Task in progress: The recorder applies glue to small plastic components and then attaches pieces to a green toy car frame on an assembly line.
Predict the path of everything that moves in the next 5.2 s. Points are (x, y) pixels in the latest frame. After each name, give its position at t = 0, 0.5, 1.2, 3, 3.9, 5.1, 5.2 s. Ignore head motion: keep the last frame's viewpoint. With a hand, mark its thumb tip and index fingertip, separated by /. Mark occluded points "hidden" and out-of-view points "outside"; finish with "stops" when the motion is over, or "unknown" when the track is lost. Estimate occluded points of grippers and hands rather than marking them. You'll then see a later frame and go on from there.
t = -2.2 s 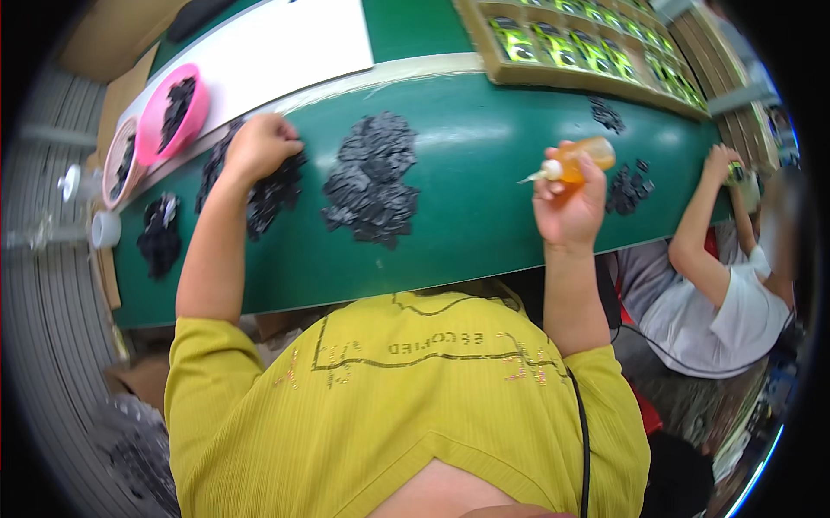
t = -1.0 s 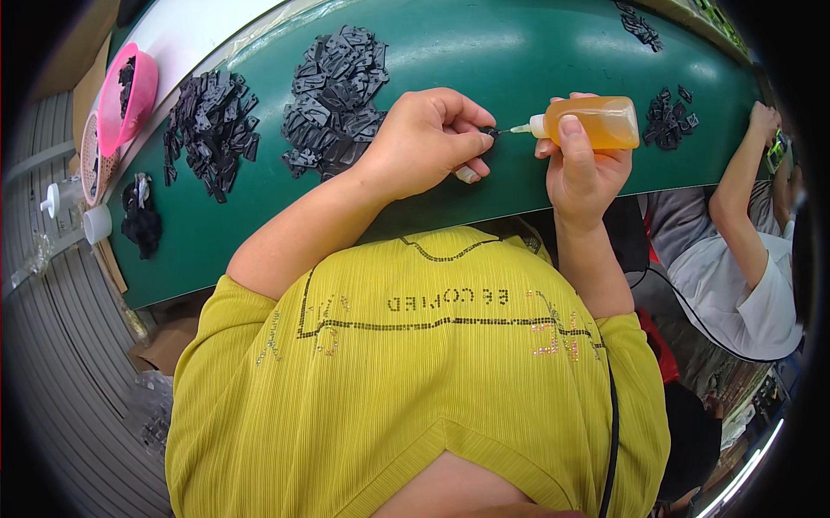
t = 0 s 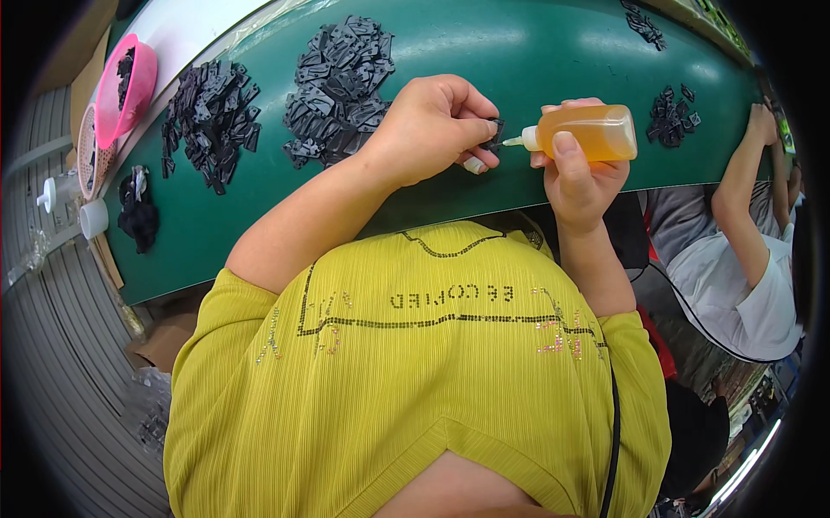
glue bottle with amber liquid: (582, 133) (577, 133) (624, 120) (581, 126) (569, 142) (621, 114) (621, 112)
small black plastic piece: (494, 133) (495, 136) (511, 116) stops
small black plastic piece: hidden hidden hidden (487, 142) (485, 153) (498, 90) (498, 90)
left hand: (494, 126)/(492, 118) (496, 127)/(492, 120) (453, 83)/(445, 63) (486, 145)/(484, 137) (489, 141)/(486, 137) (244, 36)/(240, 42) (201, 55)/(195, 64)
right hand: (557, 134)/(573, 106) (547, 135)/(564, 106) (634, 121)/(612, 94) (556, 122)/(570, 105) (543, 146)/(557, 112) (624, 113)/(608, 88) (621, 113)/(607, 88)

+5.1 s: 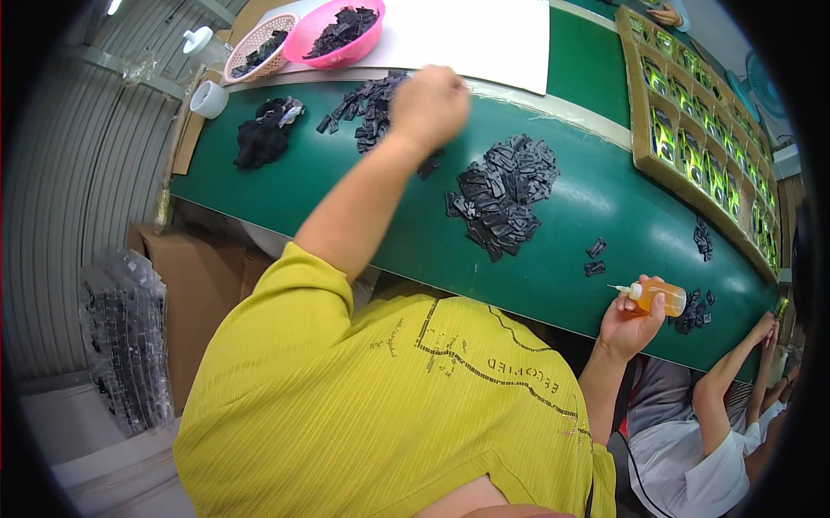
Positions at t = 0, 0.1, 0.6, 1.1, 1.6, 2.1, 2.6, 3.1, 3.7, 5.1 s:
glue bottle with amber liquid: (659, 297) (659, 295) (654, 296) (654, 293) (652, 294) (655, 297) (636, 280) (645, 299) (641, 296) (653, 297)
small black plastic piece: hidden hidden hidden hidden (469, 81) (589, 273) (592, 273) (578, 275) (577, 275) (579, 265)
left hand: (466, 92)/(456, 91) (417, 71)/(403, 72) (408, 75)/(399, 71) (417, 78)/(399, 73) (466, 80)/(461, 77) (585, 264)/(585, 263) (584, 285)/(582, 274) (575, 273)/(580, 267) (577, 272)/(580, 266) (579, 263)/(580, 255)
right hand: (661, 296)/(658, 276) (659, 296)/(657, 276) (655, 294)/(657, 279) (653, 292)/(655, 276) (651, 292)/(655, 275) (660, 300)/(654, 280) (652, 285)/(634, 264) (637, 291)/(648, 281) (632, 287)/(642, 278) (650, 295)/(653, 279)

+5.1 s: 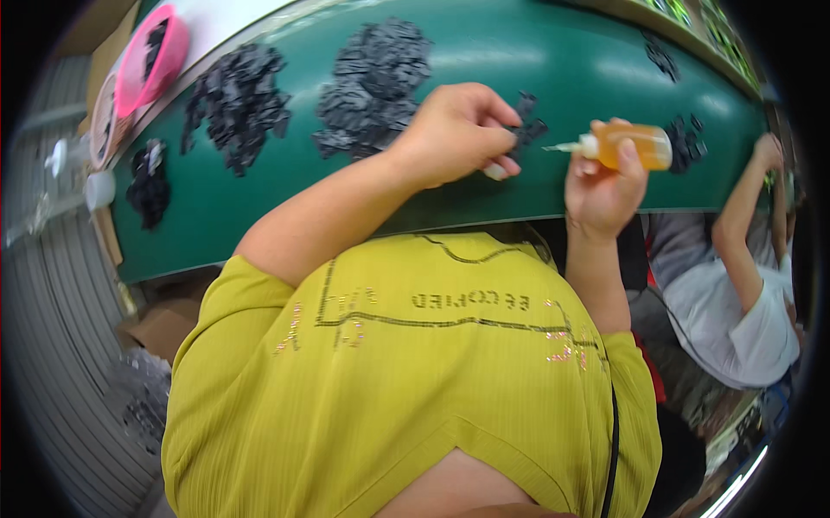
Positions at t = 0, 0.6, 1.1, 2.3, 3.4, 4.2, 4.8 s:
glue bottle with amber liquid: (630, 146) (632, 147) (629, 149) (606, 152) (591, 159) (628, 144) (628, 147)
small black plastic piece: (515, 137) (530, 108) (530, 108) (530, 108) (530, 108) hidden hidden
small black plastic piece: hidden (276, 47) (438, 97) (507, 157) (508, 159) (533, 123) (533, 123)
left hand: (514, 135)/(514, 123) (288, 53)/(271, 48) (434, 106)/(435, 81) (508, 159)/(508, 152) (511, 153)/(510, 148) (296, 52)/(282, 47) (258, 64)/(258, 53)
right hand: (625, 145)/(622, 123) (632, 145)/(624, 122) (628, 149)/(621, 124) (585, 146)/(595, 129) (570, 156)/(581, 133) (629, 145)/(617, 120) (629, 145)/(619, 121)

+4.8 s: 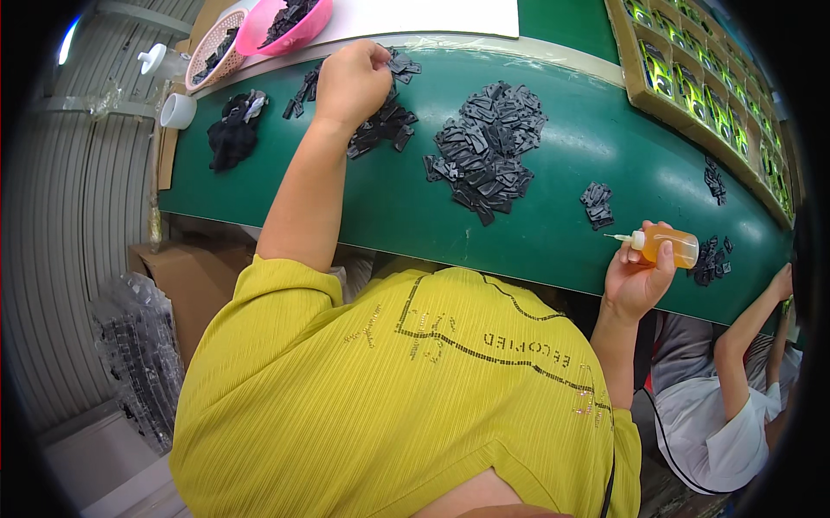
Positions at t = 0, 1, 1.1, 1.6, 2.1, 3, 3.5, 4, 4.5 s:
glue bottle with amber liquid: (667, 246) (666, 249) (667, 250) (652, 245) (655, 247) (641, 250) (670, 250) (667, 245) (664, 246)
small black plastic piece: (392, 56) (588, 230) (585, 228) (575, 228) (576, 228) (576, 231) (602, 198) hidden hidden
left hand: (387, 71)/(388, 61) (592, 225)/(596, 210) (588, 225)/(591, 208) (577, 228)/(579, 214) (578, 228)/(579, 213) (580, 224)/(580, 213) (592, 208)/(592, 196) (413, 63)/(413, 51) (541, 174)/(539, 161)
right hand: (668, 244)/(664, 223) (663, 249)/(658, 226) (666, 250)/(663, 228) (641, 235)/(649, 228) (645, 236)/(654, 223) (625, 245)/(640, 228) (669, 248)/(666, 224) (670, 246)/(663, 222) (661, 241)/(662, 224)

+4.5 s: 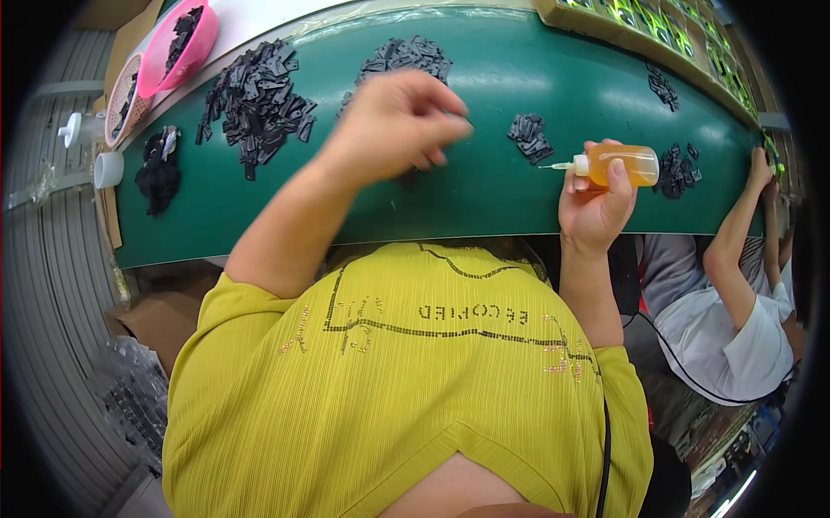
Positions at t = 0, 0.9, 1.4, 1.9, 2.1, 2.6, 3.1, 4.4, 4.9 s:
glue bottle with amber liquid: (620, 166) (588, 164) (594, 176) (580, 175) (574, 176) (624, 164) (618, 159) stops
small black plastic piece: (460, 127) (506, 170) (506, 175) (506, 176) (507, 177) (533, 130) hidden hidden hidden
left hand: (457, 122)/(453, 108) (506, 177)/(505, 165) (507, 168)/(506, 163) (508, 169)/(508, 163) (509, 170)/(509, 164) (529, 136)/(530, 122) (305, 50)/(290, 42) (523, 189)/(499, 164) (505, 171)/(509, 159)
right hand: (616, 161)/(612, 142) (571, 158)/(581, 147) (581, 174)/(589, 153) (553, 178)/(571, 151) (548, 179)/(566, 151) (630, 163)/(613, 137) (620, 161)/(606, 135) (614, 161)/(608, 139) (610, 160)/(606, 138)

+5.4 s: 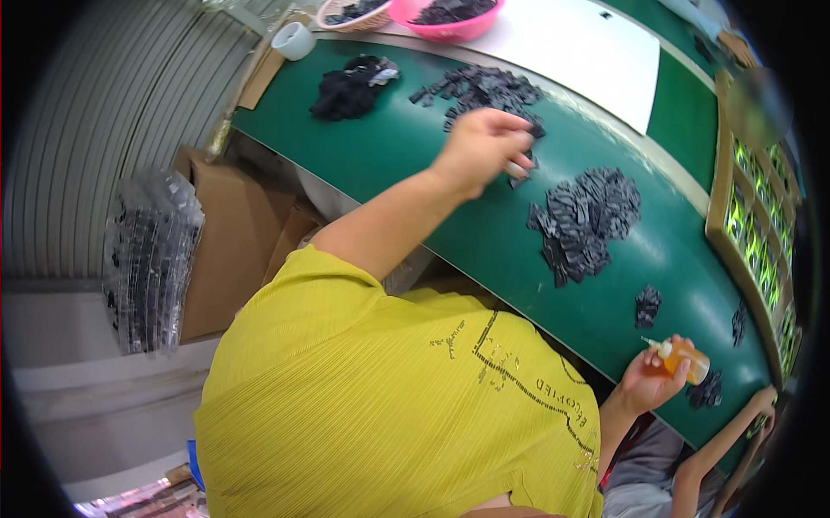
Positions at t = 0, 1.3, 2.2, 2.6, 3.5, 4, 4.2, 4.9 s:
glue bottle with amber liquid: (682, 360) (685, 355) (679, 355) (677, 357) (668, 352) (666, 363) (661, 358) (677, 360)
small black plastic piece: (536, 131) hidden hidden (610, 312) stops
left hand: (528, 142)/(525, 133) (381, 56)/(379, 55) (584, 139)/(588, 129) (611, 324)/(625, 320) (613, 324)/(616, 314) (618, 319)/(618, 311) stops
right hand: (685, 362)/(687, 338) (687, 357)/(690, 335) (680, 356)/(685, 337) (676, 355)/(684, 340) (662, 341)/(675, 336) (659, 356)/(674, 343) (650, 350)/(668, 339) (673, 354)/(680, 339)

